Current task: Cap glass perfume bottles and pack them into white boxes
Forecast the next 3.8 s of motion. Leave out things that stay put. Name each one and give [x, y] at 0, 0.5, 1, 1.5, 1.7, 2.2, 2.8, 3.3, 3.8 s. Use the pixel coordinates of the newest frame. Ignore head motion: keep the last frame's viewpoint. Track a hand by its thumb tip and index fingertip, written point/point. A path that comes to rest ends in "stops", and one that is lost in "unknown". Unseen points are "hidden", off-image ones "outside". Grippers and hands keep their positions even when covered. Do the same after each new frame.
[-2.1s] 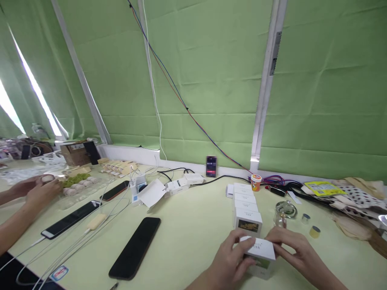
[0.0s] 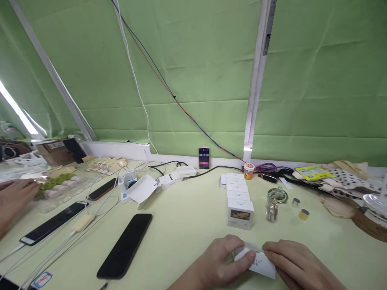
white box with green flower picture: [256, 264] [256, 263] [253, 253] [248, 241] [246, 242] [244, 250] [250, 243] [250, 245] [250, 238]
left hand: [251, 263]/[252, 254] [246, 262]/[257, 254] [249, 262]/[254, 243] [240, 244]/[244, 222] [243, 246]/[240, 222] [238, 233]/[235, 223] [254, 289]/[232, 207] [256, 284]/[234, 207] [241, 260]/[239, 219]
right hand: [278, 265]/[263, 257] [276, 265]/[266, 261] [265, 236]/[263, 238] [256, 246]/[248, 228] [254, 252]/[252, 221] [250, 282]/[259, 218] [255, 272]/[263, 216] [258, 276]/[259, 217] [258, 245]/[255, 229]

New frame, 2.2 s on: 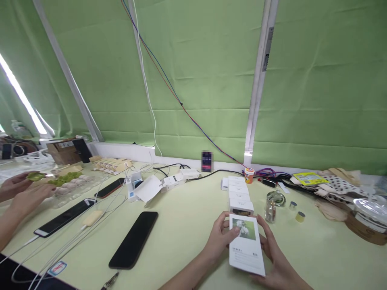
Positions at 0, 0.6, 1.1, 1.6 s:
white box with green flower picture: [246, 243] [251, 237] [251, 238] [251, 234]
left hand: [240, 227]/[237, 219] [254, 274]/[235, 205] [256, 270]/[236, 205] [243, 253]/[241, 216]
right hand: [250, 271]/[259, 216] [255, 262]/[263, 213] [258, 264]/[259, 215] [258, 241]/[256, 226]

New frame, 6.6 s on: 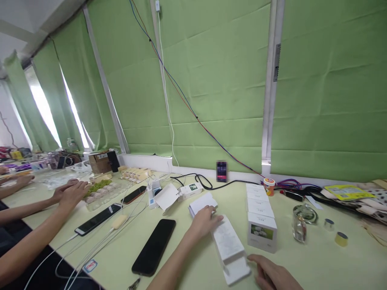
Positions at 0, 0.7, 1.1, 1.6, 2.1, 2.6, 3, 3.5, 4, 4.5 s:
white box with red flower picture: [229, 246] [240, 268] [258, 281] [261, 264] [264, 247] [247, 252] [239, 233] [238, 229] stops
left hand: [221, 215]/[219, 213] [204, 212]/[197, 201] [207, 209]/[201, 202] [258, 273]/[252, 231] [252, 245]/[252, 227] [240, 230]/[244, 224] [231, 218]/[233, 213] stops

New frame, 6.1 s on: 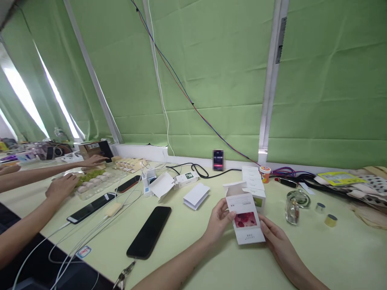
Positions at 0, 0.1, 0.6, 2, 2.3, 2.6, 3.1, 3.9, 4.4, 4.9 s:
white box with red flower picture: [245, 217] [244, 216] [243, 217] [251, 240] [253, 246] [247, 242] [214, 189] [244, 216] [247, 237] [243, 221]
left hand: [236, 211]/[234, 195] [234, 209]/[221, 187] [233, 207]/[222, 187] [229, 222]/[238, 217] [233, 242]/[248, 229] [231, 229]/[242, 230] [220, 201]/[222, 202] [247, 252]/[246, 218] [242, 262]/[248, 214] [240, 245]/[237, 209]
right hand: [260, 220]/[250, 212] [260, 220]/[250, 213] [259, 222]/[247, 220] [259, 219]/[259, 239] [258, 222]/[258, 242] [257, 221]/[256, 234] [269, 222]/[262, 221] [263, 225]/[253, 211] [259, 225]/[254, 217] [262, 223]/[254, 223]

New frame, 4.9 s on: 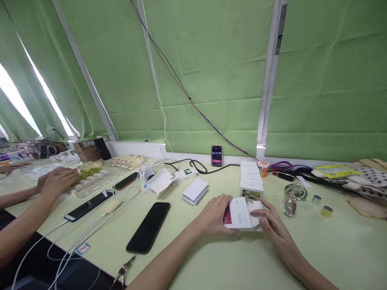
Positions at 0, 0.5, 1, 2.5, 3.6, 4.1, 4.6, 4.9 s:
white box with red flower picture: [241, 214] [241, 214] [244, 218] [238, 212] [247, 205] [248, 213] [249, 222] [251, 224]
left hand: [239, 238]/[236, 203] [235, 234]/[239, 198] [237, 233]/[247, 208] [240, 226]/[236, 194] [244, 214]/[246, 205] [245, 223]/[247, 214] unknown
right hand: [260, 216]/[252, 216] [255, 226]/[252, 226] [253, 225]/[252, 219] [256, 225]/[246, 209] [256, 217]/[252, 207] [258, 216]/[256, 202] [270, 230]/[254, 221] [268, 233]/[252, 222]

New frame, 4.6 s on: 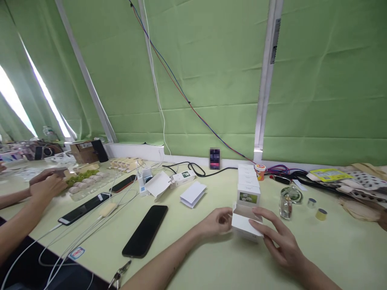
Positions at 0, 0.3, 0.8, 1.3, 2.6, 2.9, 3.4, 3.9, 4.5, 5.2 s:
white box with red flower picture: [247, 225] [248, 227] [247, 224] [247, 219] [245, 219] [245, 220] [244, 219] stops
white folded cardboard insert: [193, 194] [193, 194] [193, 194] [193, 194] [193, 194] [193, 194] [193, 194] [195, 193] [196, 183] [211, 177]
right hand: [267, 233]/[251, 223] [265, 236]/[249, 225] [261, 230]/[250, 213] [259, 220]/[256, 200] [255, 217]/[254, 201] [253, 217]/[252, 200] [251, 219]/[255, 201] [265, 217]/[263, 196] [254, 218]/[260, 197] [275, 224]/[274, 210]

